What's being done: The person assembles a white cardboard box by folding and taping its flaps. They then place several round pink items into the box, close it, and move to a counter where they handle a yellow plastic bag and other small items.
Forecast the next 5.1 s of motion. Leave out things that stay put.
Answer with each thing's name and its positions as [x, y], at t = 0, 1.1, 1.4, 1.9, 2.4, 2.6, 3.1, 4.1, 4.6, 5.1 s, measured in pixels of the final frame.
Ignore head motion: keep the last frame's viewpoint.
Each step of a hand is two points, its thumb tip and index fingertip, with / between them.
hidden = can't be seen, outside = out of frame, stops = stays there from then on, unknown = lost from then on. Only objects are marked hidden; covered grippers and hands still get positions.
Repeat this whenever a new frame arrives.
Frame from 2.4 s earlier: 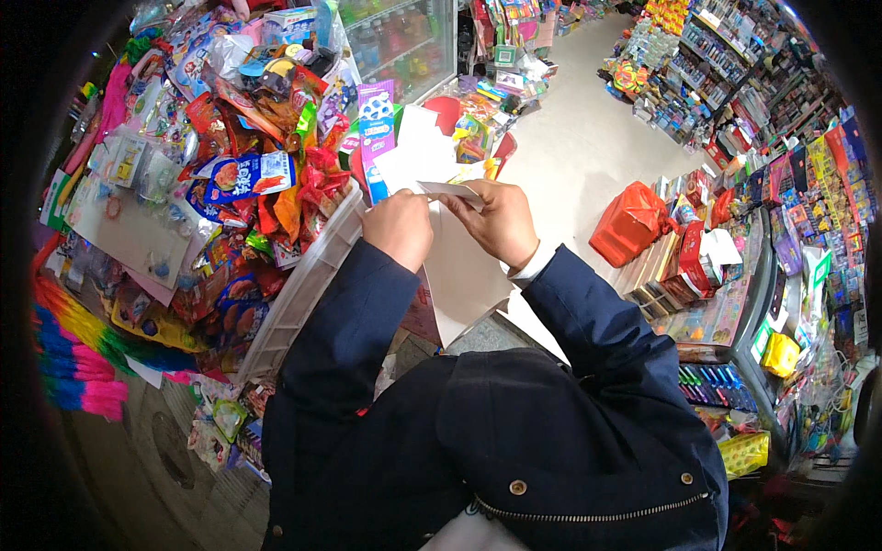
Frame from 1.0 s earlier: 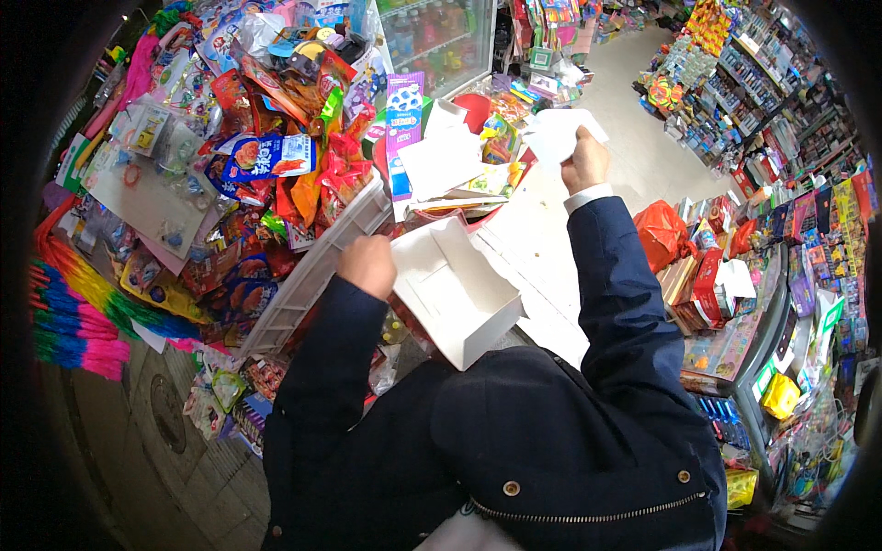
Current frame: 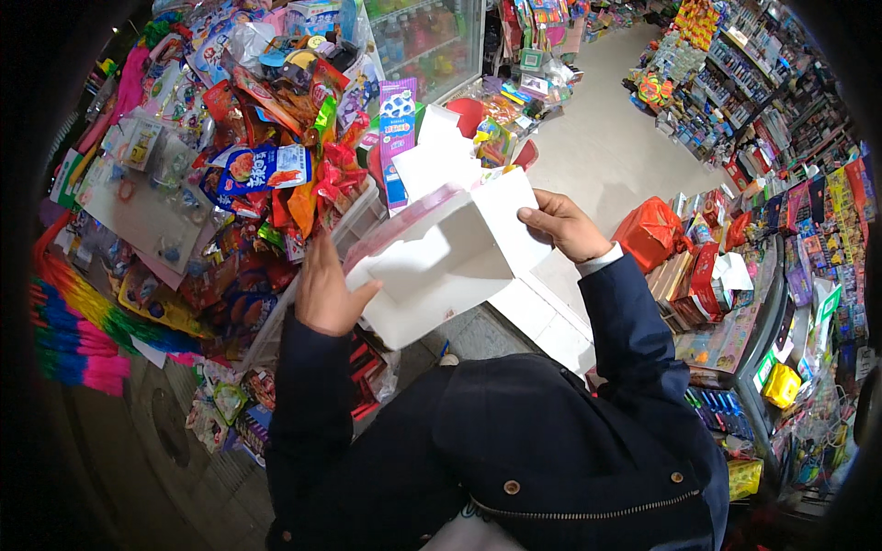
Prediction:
white and pink cardboard box: [434, 264] [467, 300] [470, 300] [460, 309] [461, 330] [474, 327] [484, 328] [492, 328] [462, 330] [445, 329]
torn white cardboard flap: [513, 218] [501, 227] [511, 237] [513, 229] [518, 255] [522, 244] [531, 248] [545, 275] [551, 287] [538, 308]
left hand: [372, 281]/[337, 231] [441, 223]/[426, 226] [433, 203]/[416, 223] [449, 224]/[459, 210] [481, 226]/[475, 239] [488, 233]/[478, 236] [460, 246]/[468, 237] [486, 234]/[485, 234] [490, 246]/[486, 241] [489, 246]/[489, 243]
right hand: [519, 211]/[503, 209] [510, 217]/[511, 221] [518, 224]/[520, 231] [529, 220]/[519, 223] [536, 255]/[524, 250] [556, 253]/[553, 242] [558, 256]/[550, 238] [524, 251]/[522, 245] [524, 259]/[524, 245] [530, 285]/[534, 278]

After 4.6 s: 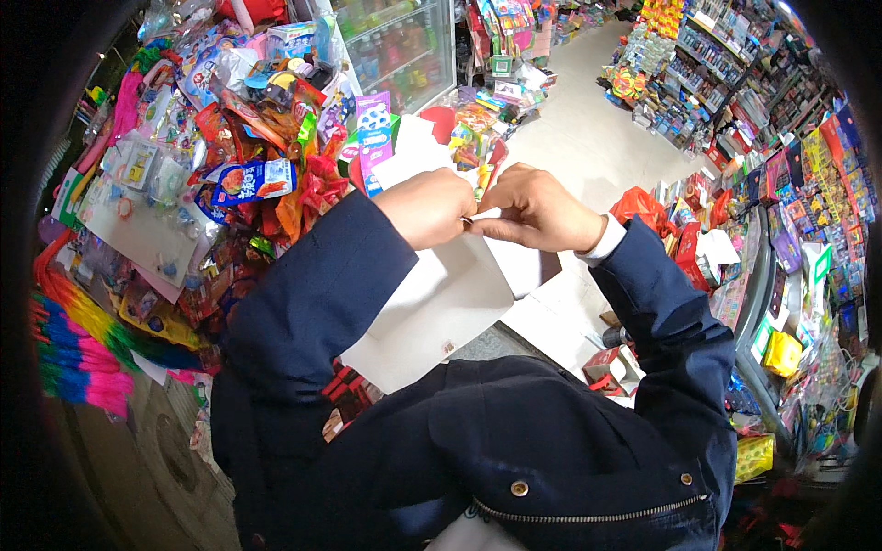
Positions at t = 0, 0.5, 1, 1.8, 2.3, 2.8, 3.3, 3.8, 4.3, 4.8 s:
white and pink cardboard box: [434, 306] [420, 308] [417, 293] [433, 303] [401, 275] [374, 242] [424, 232] [453, 230] [457, 269] [446, 265]
torn white cardboard flap: [513, 256] [505, 280] hidden hidden hidden [460, 165] hidden hidden hidden hidden
torn white cardboard flap: hidden hidden hidden hidden hidden hidden [464, 202] [516, 221] [474, 207] [454, 197]
left hand: [455, 227]/[451, 224] [455, 229]/[456, 227] [446, 202]/[447, 204] [460, 214]/[459, 214] [398, 187]/[397, 183] [305, 206]/[305, 200] [348, 209]/[346, 199] [384, 205]/[386, 216] [420, 203]/[420, 214] [430, 214]/[420, 199]
right hand: [484, 232]/[484, 220] [495, 259]/[498, 251] [491, 276]/[494, 253] [499, 275]/[507, 272] [508, 289]/[512, 287] [447, 147]/[465, 157] [499, 214]/[474, 224] [530, 221]/[504, 230] [481, 244]/[490, 159] [493, 202]/[488, 201]

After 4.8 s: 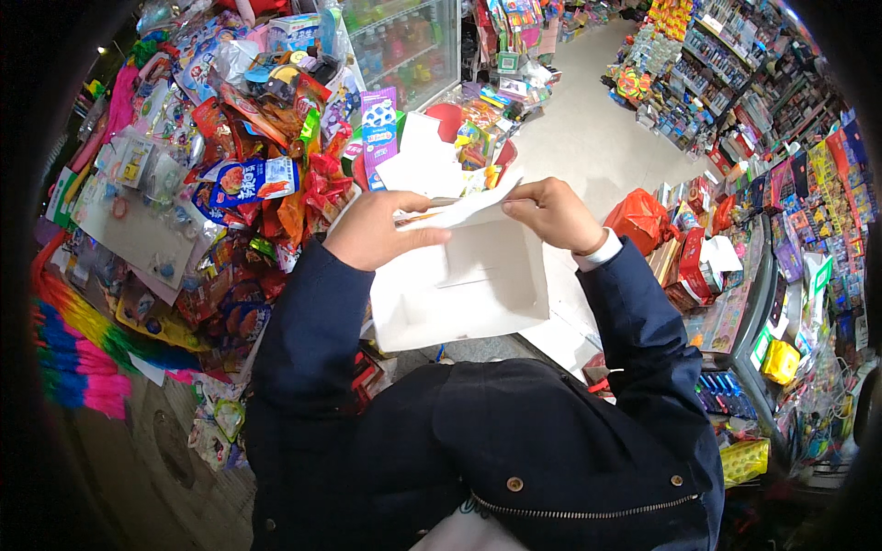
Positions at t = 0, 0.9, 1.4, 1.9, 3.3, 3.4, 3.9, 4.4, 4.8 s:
white and pink cardboard box: [459, 275] [472, 300] [474, 318] [475, 330] [491, 324] [492, 327] [495, 321] [495, 318] [489, 311]
torn white cardboard flap: [469, 205] [474, 237] [473, 243] [488, 250] hidden hidden hidden hidden [478, 211]
left hand: [444, 224]/[432, 207] [433, 236]/[425, 242] [438, 246]/[437, 244] [476, 254]/[454, 252] [459, 248]/[438, 252] [459, 251]/[437, 251] [465, 244]/[438, 243] [463, 242]/[435, 243] [454, 239]/[423, 238]
right hand: [508, 211]/[502, 209] [500, 233]/[501, 232] [494, 258]/[497, 248] [509, 273]/[496, 245] [469, 238]/[469, 238] [471, 240]/[472, 241] [478, 231]/[478, 226] [492, 225]/[497, 221] [503, 231]/[505, 217]

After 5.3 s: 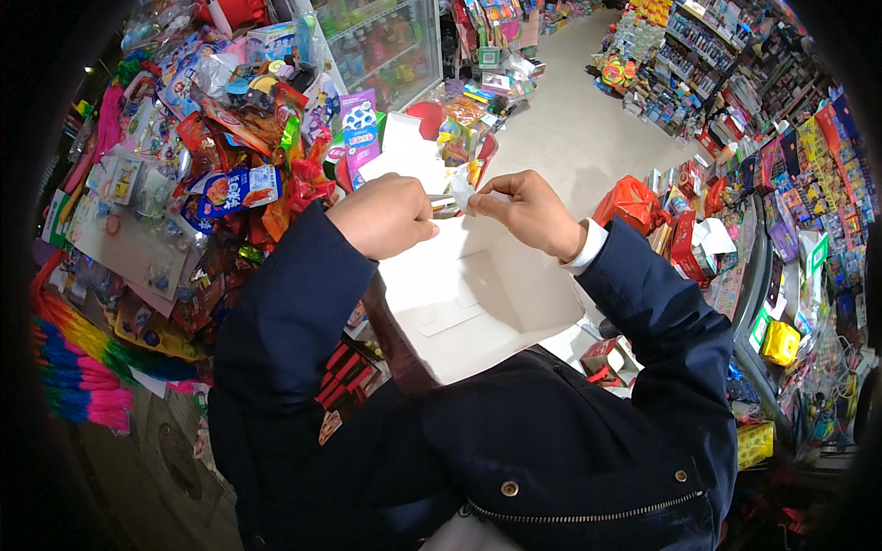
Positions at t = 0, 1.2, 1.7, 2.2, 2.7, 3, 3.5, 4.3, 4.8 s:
white and pink cardboard box: [471, 296] [427, 275] [366, 289] [525, 261] [611, 355] [617, 384] [596, 427] [576, 401] [586, 421]
torn white cardboard flap: [463, 202] [516, 168] [449, 174] hidden hidden hidden hidden hidden hidden
left hand: [432, 232]/[404, 231] [370, 237]/[351, 240] [314, 301]/[310, 309] [470, 265]/[465, 258] [592, 302]/[592, 293] [616, 347]/[608, 353] [593, 413]/[581, 403] [575, 392]/[567, 382] [594, 400]/[580, 413]
right hand: [471, 207]/[481, 209] [526, 168]/[522, 183] [436, 212]/[432, 186] [561, 293]/[574, 266] [652, 391]/[638, 356] [644, 414]/[637, 393] [617, 450]/[603, 442] [598, 447]/[590, 454] [599, 435]/[586, 428]

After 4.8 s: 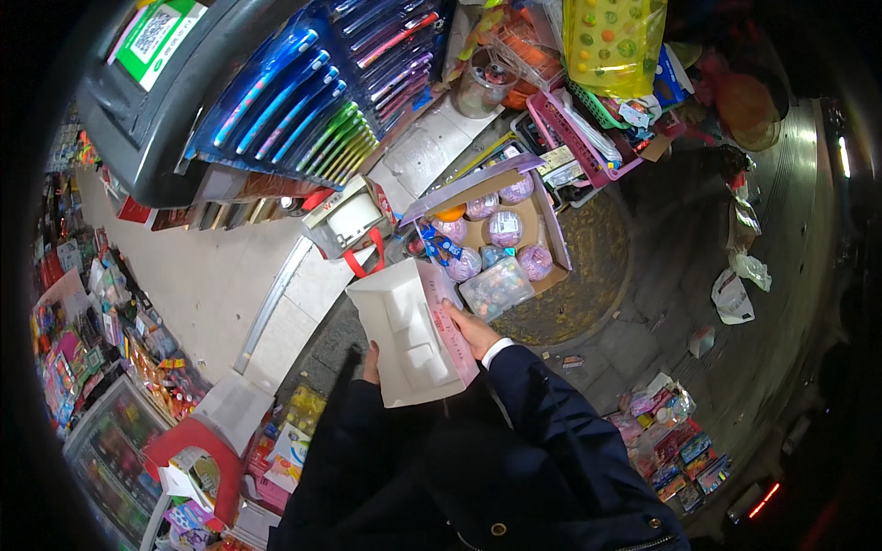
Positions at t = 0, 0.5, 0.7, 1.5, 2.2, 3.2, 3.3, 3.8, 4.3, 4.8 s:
white and pink cardboard box: [411, 331] [389, 332] [366, 353] [203, 433] [111, 320] [78, 245] [78, 244] [69, 210] hidden [48, 266]
left hand: [367, 338]/[399, 329] [362, 351]/[387, 337] [351, 378]/[371, 360] [189, 447]/[198, 418] [103, 351]/[119, 341] [80, 238]/[87, 232] [80, 237]/[88, 231] [78, 221]/[94, 216] unknown
right hand: [445, 302]/[433, 311] [463, 345]/[464, 328] [406, 375]/[443, 342] [169, 407]/[181, 371] [102, 267]/[119, 281] [75, 221]/[84, 232] [73, 220]/[82, 231] [60, 193]/[75, 188] unknown

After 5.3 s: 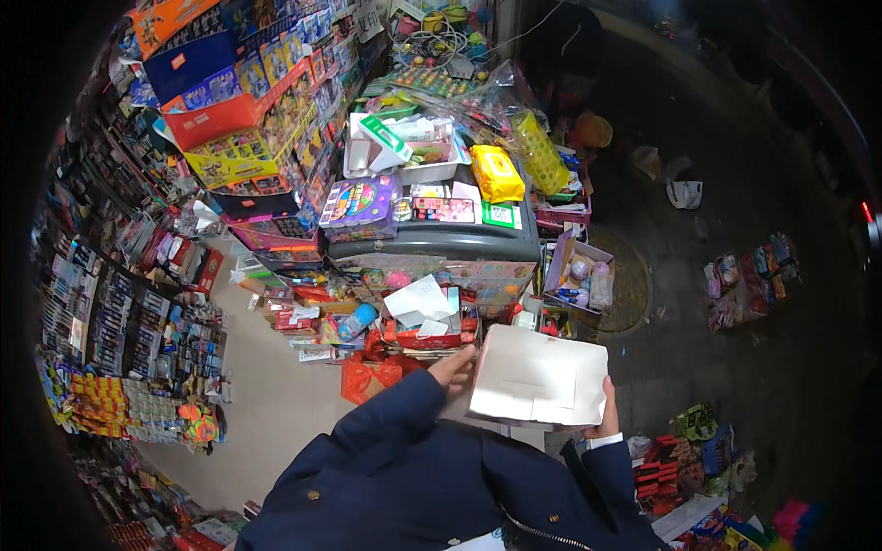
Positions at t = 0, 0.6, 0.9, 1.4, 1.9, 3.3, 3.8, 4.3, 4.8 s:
white and pink cardboard box: [537, 376] [576, 291] [564, 253] [555, 238] [555, 235] [606, 285] [661, 330] [673, 344] [672, 344]
green and white QR code sign: [384, 141] [384, 141] [387, 135] [361, 135] [382, 135] [393, 138] stops
left hand: [466, 346]/[476, 353] [394, 180]/[374, 182] [395, 153]/[383, 157] [354, 155]/[355, 155] [384, 160]/[380, 163] [563, 247]/[566, 262] [621, 297]/[619, 313] [624, 271]/[647, 306] [624, 284]/[640, 309]
right hand: [608, 377]/[583, 367] [642, 303]/[615, 294] [630, 249]/[603, 249] [615, 224]/[591, 230] [615, 221]/[592, 227] [658, 286]/[637, 288] [716, 336]/[694, 333] [729, 343]/[706, 333] [728, 336]/[708, 326]

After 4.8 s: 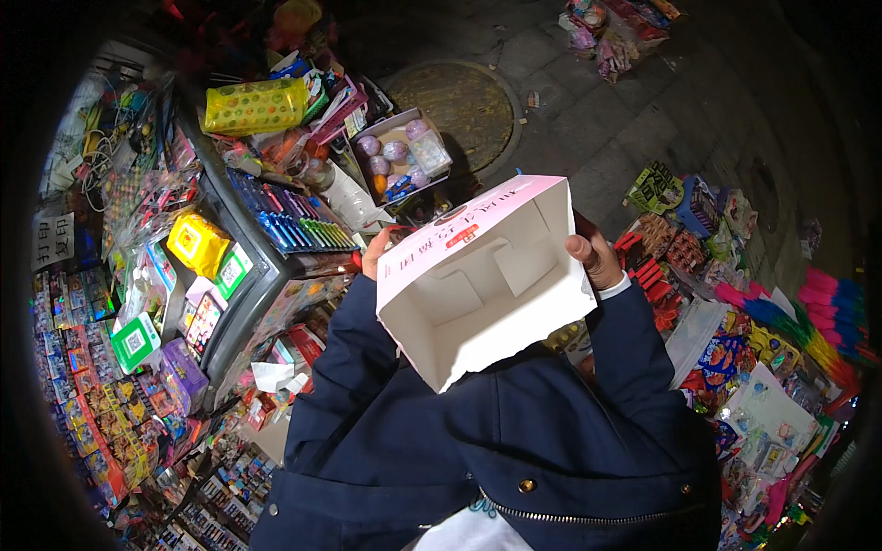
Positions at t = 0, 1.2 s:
white and pink cardboard box: [485, 280] [462, 228]
left hand: [375, 228]/[426, 231] [426, 235]/[412, 211]
right hand: [572, 244]/[542, 200] [495, 186]/[491, 174]

